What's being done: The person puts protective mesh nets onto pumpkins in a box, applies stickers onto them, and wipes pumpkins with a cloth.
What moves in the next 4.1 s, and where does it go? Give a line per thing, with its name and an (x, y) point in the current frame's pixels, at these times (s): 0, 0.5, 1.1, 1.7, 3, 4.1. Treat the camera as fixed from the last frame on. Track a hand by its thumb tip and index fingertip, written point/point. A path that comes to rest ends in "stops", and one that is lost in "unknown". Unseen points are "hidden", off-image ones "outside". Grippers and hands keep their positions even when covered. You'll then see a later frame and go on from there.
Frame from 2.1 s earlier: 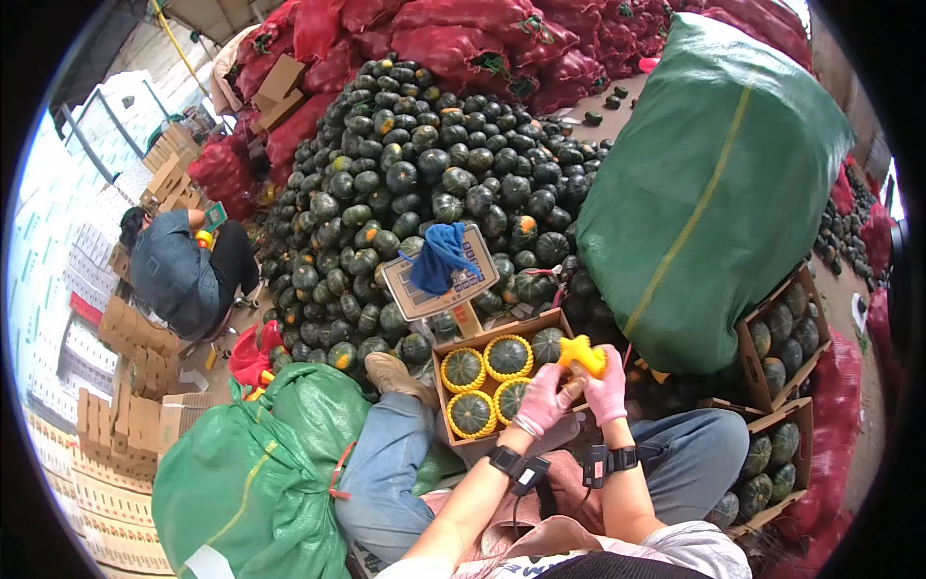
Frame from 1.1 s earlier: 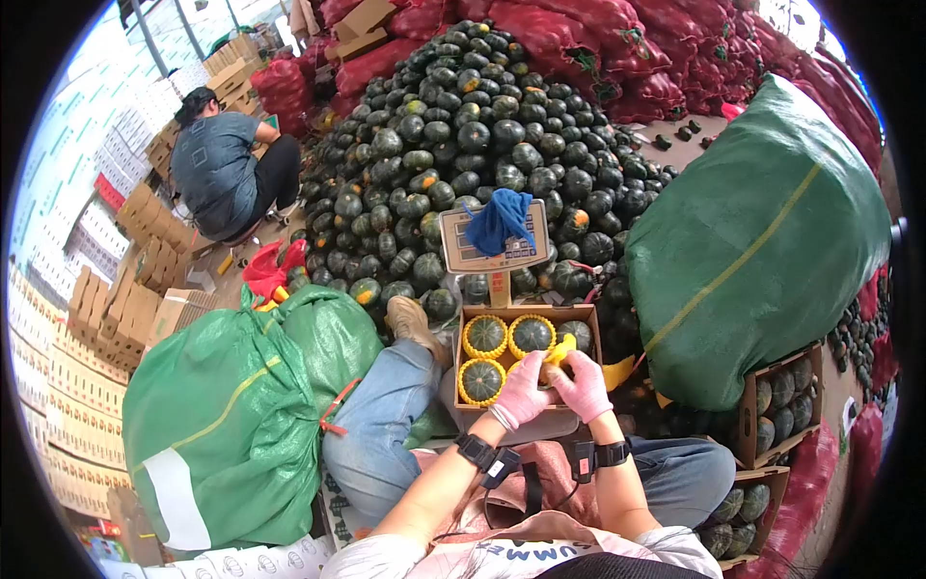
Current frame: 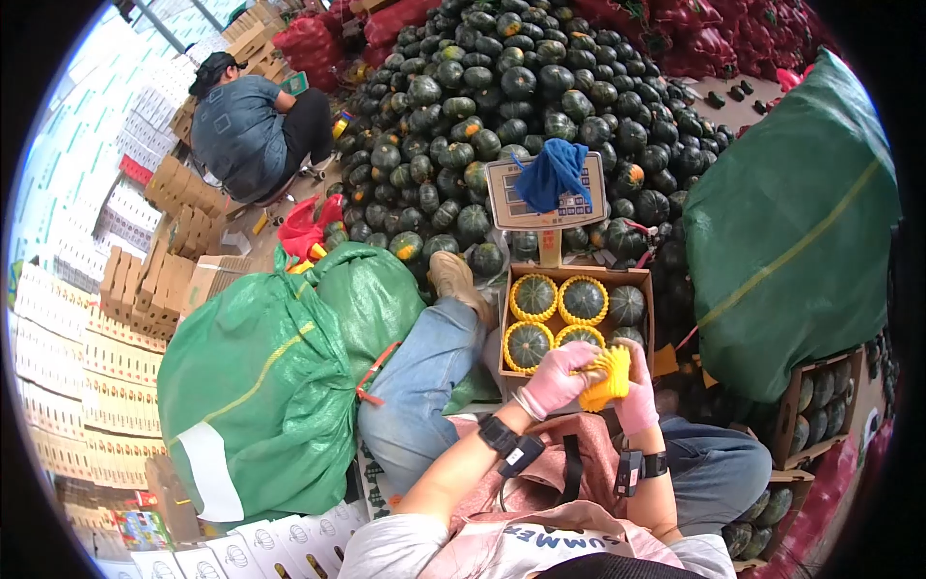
yellow foam mesh net: (606, 376) (592, 419) (620, 320) (590, 302) (590, 295) (624, 306)
dark green pumpkin: (625, 305) (625, 305) (625, 305) (592, 293) (588, 299) (624, 305)
left hand: (601, 371)/(604, 356) (570, 406)/(578, 401) (624, 291)/(621, 286) (585, 283)/(585, 275) (576, 285)/(580, 278) (629, 372)/(633, 337)
right hand: (607, 369)/(615, 339) (619, 419)/(603, 389) (638, 318)/(641, 316) (606, 299)/(612, 291) (608, 301)/(619, 280) (667, 362)/(682, 351)

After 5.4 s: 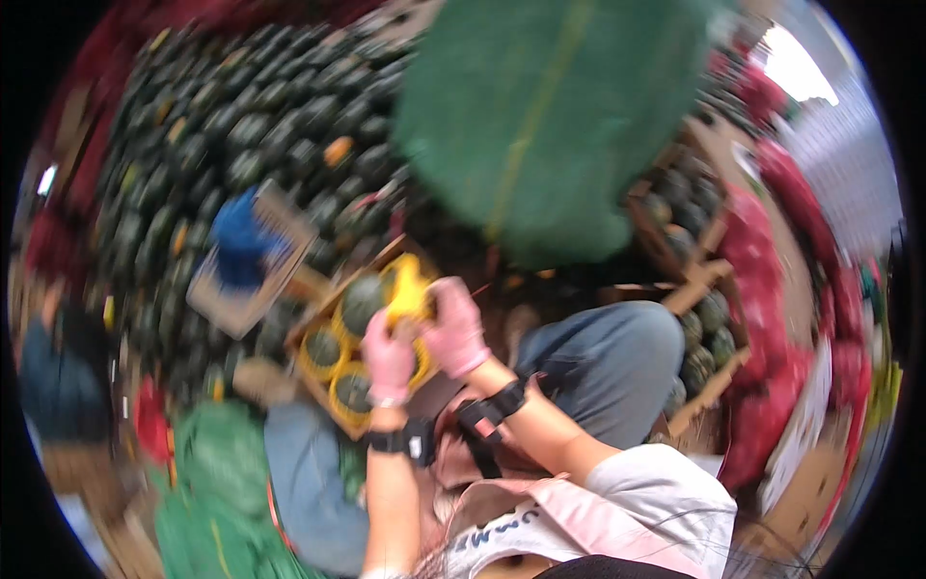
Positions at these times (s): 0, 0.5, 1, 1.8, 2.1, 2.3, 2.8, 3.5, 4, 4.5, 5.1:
yellow foam mesh net: (407, 294) (452, 359) (462, 389) (373, 317) (387, 351) (397, 354) (402, 357) (425, 332) (433, 321) (418, 335) (429, 325)
dark green pumpkin: (365, 303) (365, 303) (365, 303) (373, 317) (391, 355) (399, 357) (402, 357) (424, 328) (432, 322) (418, 335) (429, 325)
left hand: (408, 313)/(402, 306) (408, 380)/(422, 363) (439, 403)/(430, 387) (350, 315)/(347, 312) (361, 347)/(359, 342) (361, 342)/(361, 345) (367, 350)/(375, 356) (422, 345)/(393, 318) (416, 360)/(392, 333) outside/(296, 567) (388, 542)/(364, 548)
right hand: (421, 307)/(431, 289) (464, 350)/(443, 333) (452, 385)/(446, 373) (389, 299)/(394, 295) (398, 323)/(398, 313) (401, 314)/(406, 309) (409, 324)/(423, 316) (438, 346)/(394, 315) (430, 351)/(402, 316) (419, 363)/(396, 315) (428, 336)/(402, 309)

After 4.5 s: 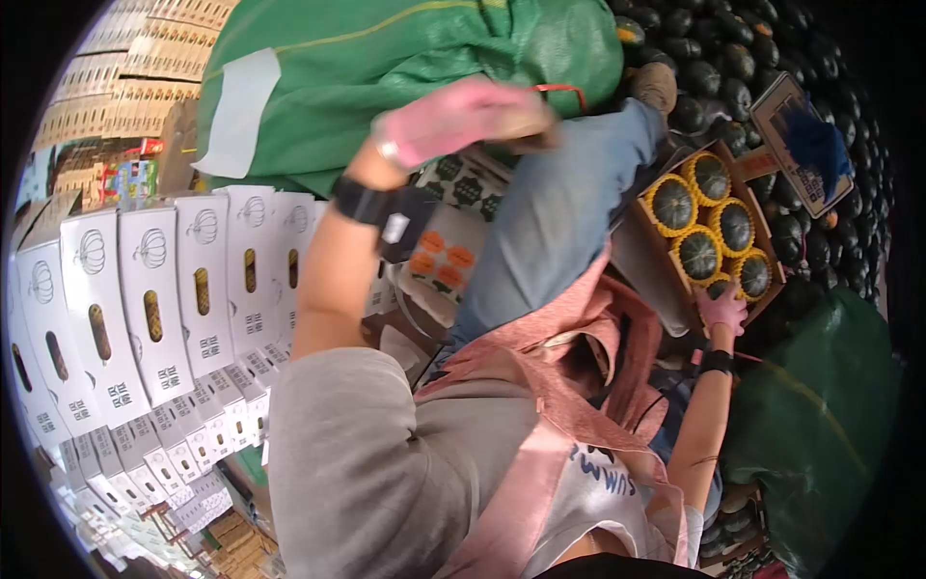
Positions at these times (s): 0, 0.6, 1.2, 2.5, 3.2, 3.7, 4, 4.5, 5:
white sheet of green stickers: (460, 191) (460, 191) (508, 202) (790, 266) (716, 217) (673, 228) (673, 233) (706, 258) (706, 273)
green star-shaped sticker: hidden hidden hidden (687, 280) (682, 227) (678, 203) stops
green star-shaped sticker: hidden hidden hidden hidden hidden hidden hidden (673, 313) (707, 259)
left hand: (540, 120)/(554, 135) (473, 226)/(457, 194) (454, 196)/(454, 182) (694, 245)/(688, 246) (648, 229)/(646, 242) (645, 253)/(646, 258) (641, 254)/(639, 260) (647, 265)/(643, 266) (636, 257)/(628, 251)
right hand: (694, 289)/(735, 271) (727, 308)/(758, 292) (729, 332)/(746, 322) (688, 281)/(708, 251) (712, 258)/(715, 247) (694, 206)/(686, 199) (686, 213)/(683, 199) (668, 322)/(673, 308) (723, 262)/(717, 245)

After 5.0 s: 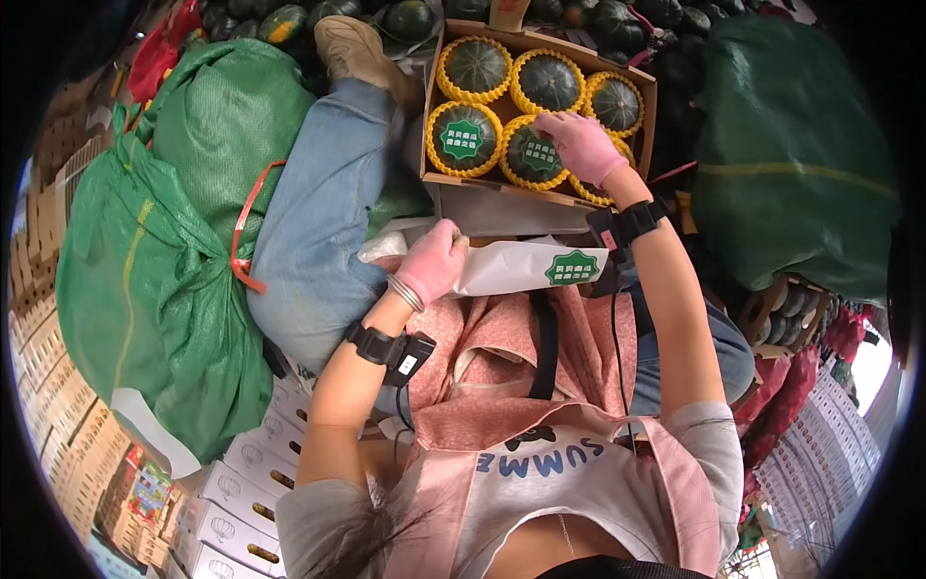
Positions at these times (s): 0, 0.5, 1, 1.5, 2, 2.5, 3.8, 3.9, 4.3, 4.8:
white sheet of green stickers: (509, 266) (512, 264) (524, 276) (509, 270) (513, 270) (513, 221) (498, 222) (496, 222) (505, 222) (502, 240)
green star-shaped sticker: (572, 268) (572, 267) (611, 291) (609, 176) (614, 168) stops
green star-shaped sticker: hidden hidden hidden hidden hidden (577, 255) (553, 80) stops
green star-shaped sticker: hidden hidden hidden hidden hidden (516, 242) (513, 189) (514, 189) (524, 192) (608, 128)
green star-shaped sticker: hidden hidden hidden hidden hidden (459, 232) (459, 187) (460, 189) (464, 191) (447, 189)
left hand: (464, 235)/(454, 235) (464, 234)/(454, 232) (478, 236)/(467, 236) (465, 226)/(450, 221) (468, 221)/(454, 217) (436, 188)/(433, 157) (463, 187)/(456, 176) (463, 188)/(456, 177) (470, 191)/(464, 177) (453, 181)/(454, 175)
right hand: (559, 136)/(538, 127) (567, 171)/(562, 138) (605, 325)/(598, 320) (626, 155)/(618, 138) (638, 174)/(630, 152) (572, 260)/(583, 219) (565, 73)/(560, 65) (559, 80)/(556, 72) (549, 186)/(543, 169) (628, 124)/(640, 108)

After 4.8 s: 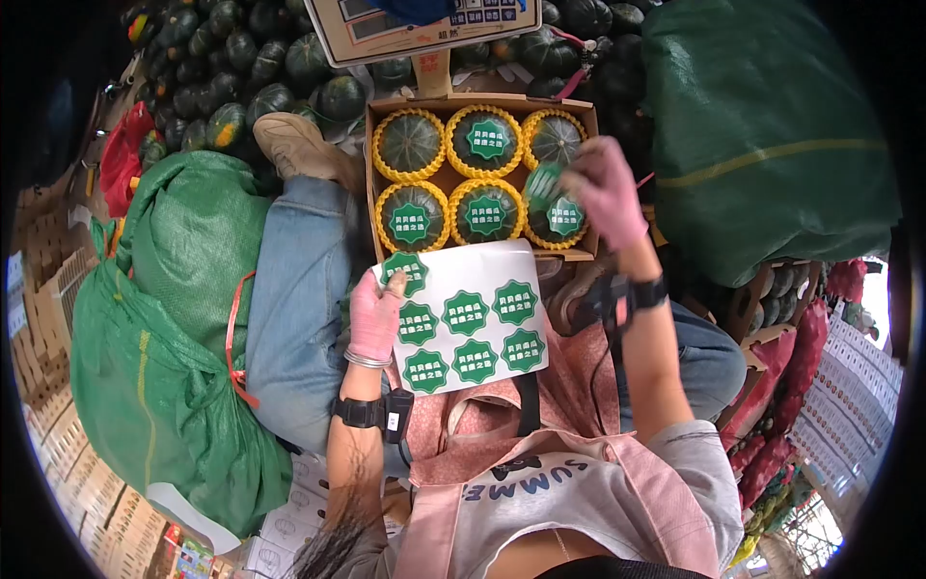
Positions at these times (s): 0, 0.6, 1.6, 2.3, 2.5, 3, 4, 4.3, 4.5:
white sheet of green stickers: (463, 316) (470, 313) (446, 336) (453, 325) (477, 312) (491, 323) (328, 426) (338, 423) (338, 423)
green star-shaped sticker: (544, 184) (555, 140) stops
green star-shaped sticker: (405, 274) (423, 279) (406, 137) stops
left hand: (406, 270)/(407, 263) (420, 272)/(417, 266) (405, 279)/(401, 288) (418, 262)/(410, 256) (438, 250)/(431, 238) (431, 258)/(427, 253) (357, 450)/(346, 439) (345, 438)/(344, 442) (304, 428)/(304, 434)
right hand: (564, 173)/(574, 151) (554, 137)/(565, 112) (429, 121)/(415, 105) (409, 140)/(405, 120) (406, 134)/(398, 117) (485, 183)/(488, 157) (523, 148)/(503, 132) (681, 143)/(670, 117) (803, 385)/(810, 358)

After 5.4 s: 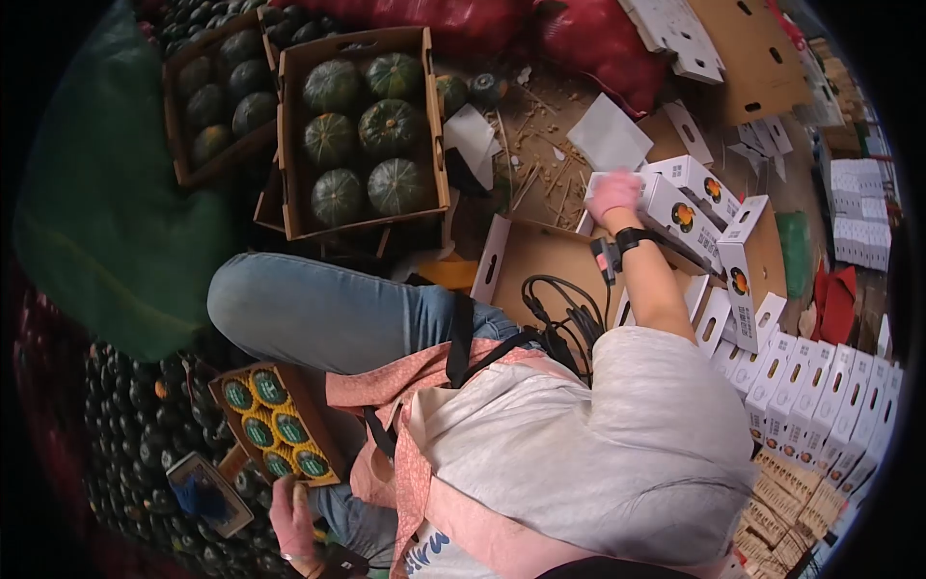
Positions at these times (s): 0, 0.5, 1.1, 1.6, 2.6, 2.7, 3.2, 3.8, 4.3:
white printed box lid: (651, 239) (572, 198) (94, 381) (200, 548) (262, 434) (265, 434) (274, 427) (279, 439) (293, 433)
left hand: (299, 484)/(294, 474) (299, 489)/(293, 479) (277, 516)/(255, 496) outside/(265, 561) (251, 487)/(257, 476) (251, 485)/(257, 475) (265, 486)/(269, 471) (317, 487)/(326, 467) (348, 469)/(354, 454)
right hand: (587, 202)/(599, 191) (590, 125)/(590, 118) unknown

